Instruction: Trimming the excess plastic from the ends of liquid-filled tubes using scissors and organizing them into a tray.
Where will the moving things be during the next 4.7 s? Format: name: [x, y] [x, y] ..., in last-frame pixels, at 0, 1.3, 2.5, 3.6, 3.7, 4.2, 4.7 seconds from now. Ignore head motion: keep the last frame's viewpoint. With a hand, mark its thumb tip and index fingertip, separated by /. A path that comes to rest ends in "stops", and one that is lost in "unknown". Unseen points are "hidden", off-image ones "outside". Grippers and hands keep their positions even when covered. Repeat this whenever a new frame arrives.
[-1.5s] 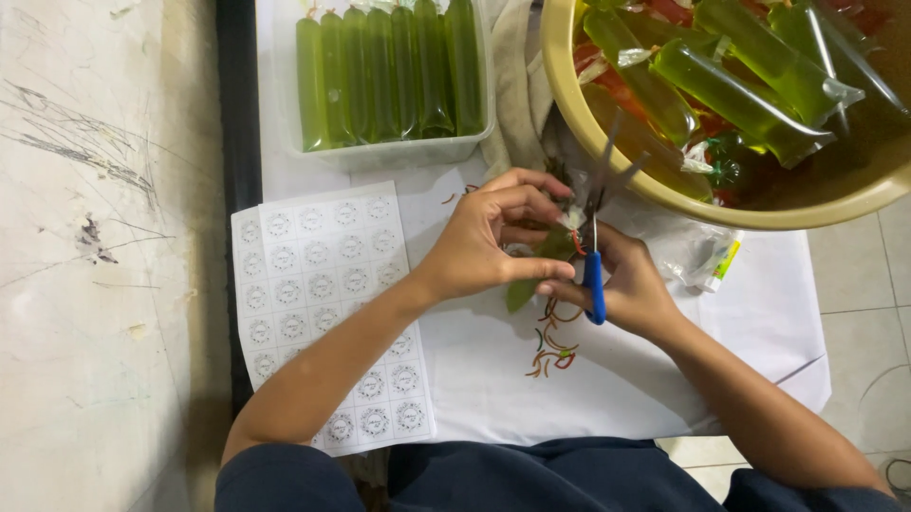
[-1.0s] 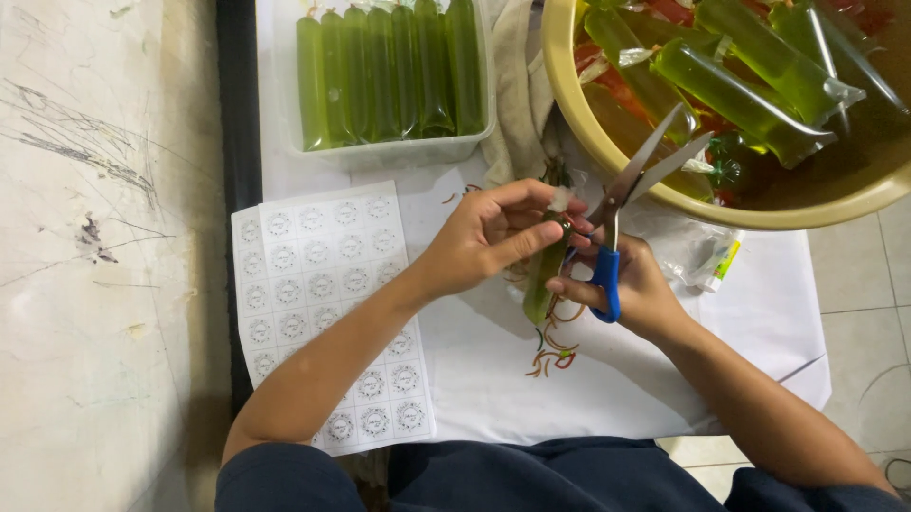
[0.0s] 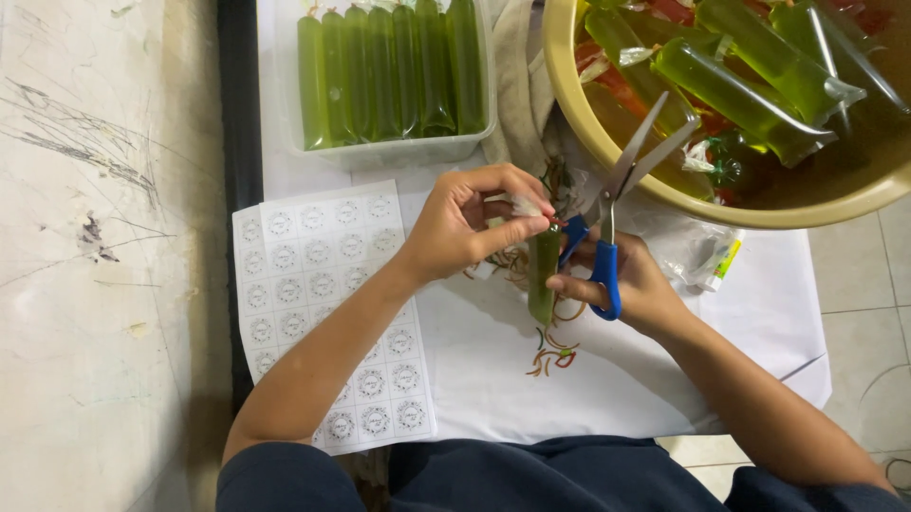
blue-handled scissors: [606, 210] [565, 248] [577, 244] [596, 238] [611, 227] [690, 196] [893, 123]
green liquid-filled tube: [544, 270] [533, 238] [523, 244] [524, 245] [526, 249] [570, 224] [820, 30]
left hand: [548, 229]/[542, 216] [540, 213]/[533, 208] [533, 214]/[524, 214] [553, 232]/[540, 229] [555, 243]/[543, 237] [508, 172]/[493, 166] [461, 93]/[460, 71]
right hand: [550, 290]/[557, 252] [538, 333]/[557, 280] [559, 314]/[600, 278] [552, 299]/[580, 263] [552, 295]/[576, 251] [598, 280]/[614, 234] [837, 73]/[871, 48]

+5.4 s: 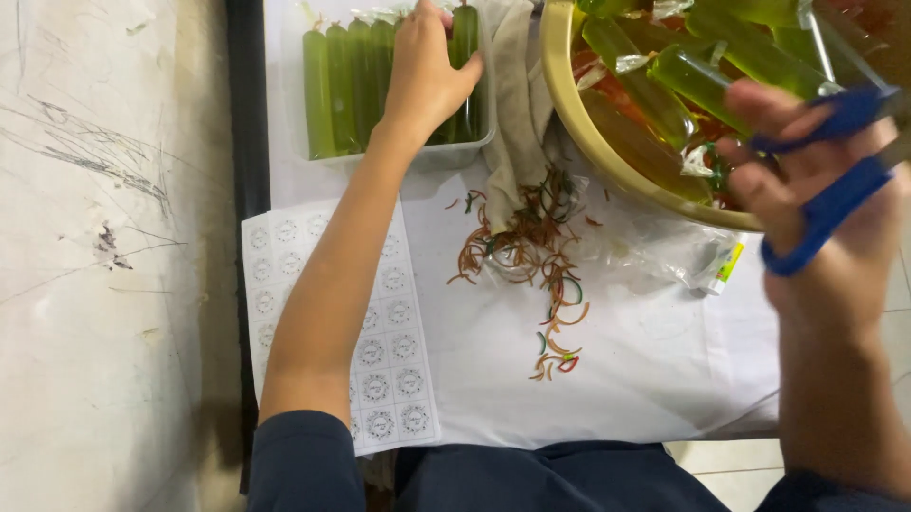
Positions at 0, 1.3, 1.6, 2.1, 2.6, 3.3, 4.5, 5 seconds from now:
blue-handled scissors: [854, 149] [601, 217] [612, 207] [623, 213] [687, 212] [659, 215] [640, 211] [637, 213]
green liquid-filled tube: [438, 78] [528, 204] [552, 230] [558, 217] [603, 121] hidden hidden hidden
left hand: [478, 54]/[450, 35] [545, 172]/[543, 143] [566, 184]/[557, 162] [570, 188]/[559, 140] [637, 133]/[561, 45] [393, 12]/[386, 5] [340, 75]/[330, 37] [319, 61]/outside
right hand: [736, 179]/[795, 136] [560, 287]/[562, 257] [556, 281]/[566, 250] [558, 293]/[572, 265] [619, 286]/[593, 238] [597, 284]/[580, 246] [577, 283]/[572, 248] [575, 283]/[572, 247]

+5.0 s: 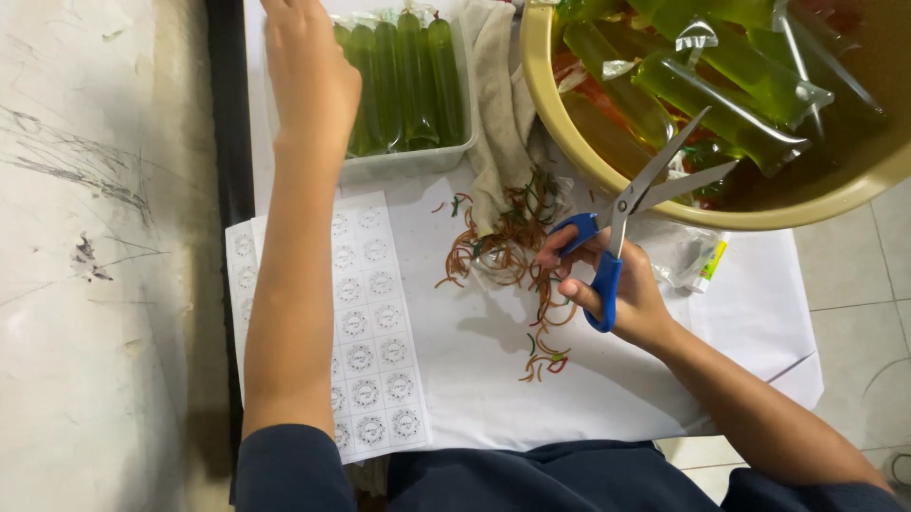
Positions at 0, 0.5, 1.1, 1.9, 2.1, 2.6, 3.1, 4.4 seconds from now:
blue-handled scissors: [621, 213] [625, 211] [578, 230] [578, 228] [578, 228] [581, 227] [582, 226] [625, 222]
green liquid-filled tube: hidden [364, 45] [527, 217] [518, 236] [517, 238] [515, 239] [514, 240] [547, 276]
left hand: [300, 65]/outside [410, 34]/outside [558, 182]/[532, 149] [567, 208]/[557, 176] [569, 208]/[557, 175] [567, 209]/[556, 176] [567, 209]/[553, 176] [548, 226]/[552, 214]
right hand: [562, 285]/[558, 248] [566, 287]/[558, 248] [551, 302]/[555, 269] [548, 297]/[572, 272] [549, 295]/[574, 273] [551, 295]/[585, 279] [553, 295]/[589, 282] [558, 316]/[540, 277]

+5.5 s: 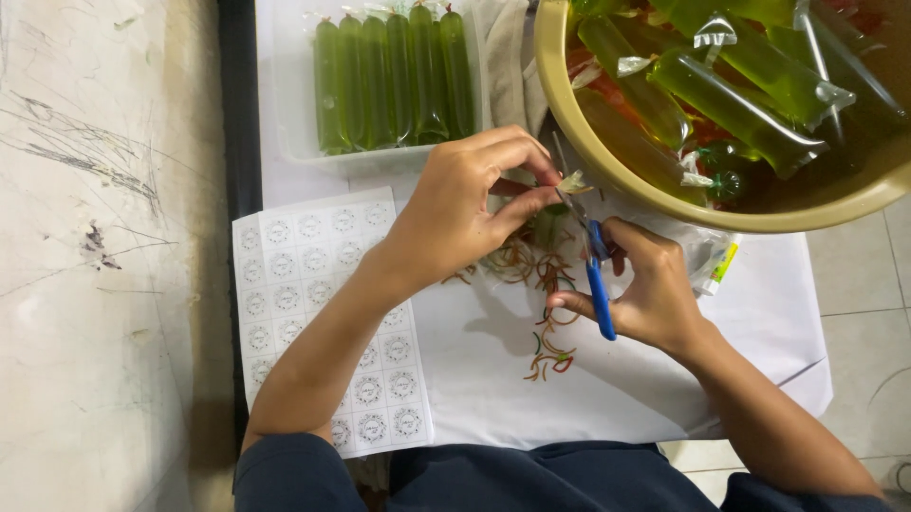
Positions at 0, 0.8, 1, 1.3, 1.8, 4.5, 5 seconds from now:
blue-handled scissors: [588, 235] [594, 228] [594, 228] [595, 228] [613, 234] [855, 58] [884, 73]
right hand: [550, 304]/[600, 271] [551, 290]/[624, 273] [551, 291]/[625, 274] [552, 291]/[627, 275] [556, 290]/[598, 246] [903, 43]/[897, 35] [734, 97]/[738, 63]

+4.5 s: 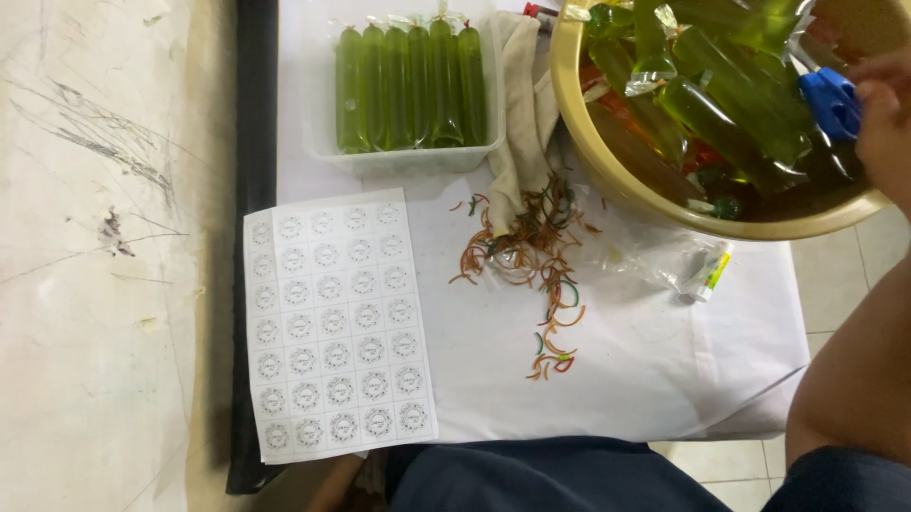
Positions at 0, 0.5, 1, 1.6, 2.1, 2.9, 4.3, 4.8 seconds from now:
blue-handled scissors: [823, 88] [847, 98] [820, 87] [666, 253] [513, 299] stops
pair of green liquid-filled tubes: [360, 90] [360, 90] [360, 90] [360, 90] [375, 75] [477, 37] [558, 225] [560, 224]
right hand: [864, 77]/[859, 70] [717, 114]/[721, 84] [810, 111]/[833, 69] [677, 275]/[661, 209] [590, 320]/[523, 287] [544, 338]/[532, 308] [556, 288]/[540, 286] [555, 284]/[537, 279]

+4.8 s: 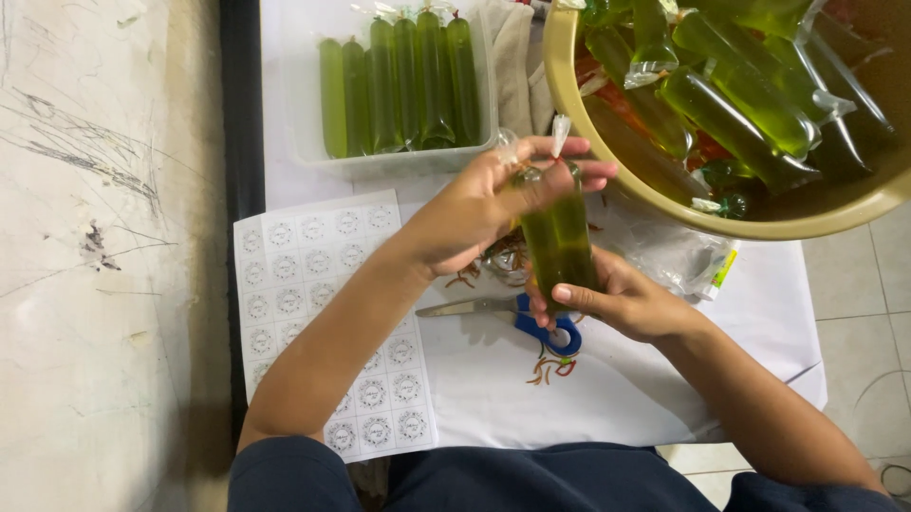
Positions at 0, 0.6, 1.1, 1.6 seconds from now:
left hand: [565, 189]/[592, 154] [591, 225]/[603, 202] [586, 212]/[595, 190] [588, 258]/[586, 221]
right hand: [555, 294]/[536, 287] [553, 289]/[537, 269] [539, 313]/[524, 267] [536, 310]/[528, 274]

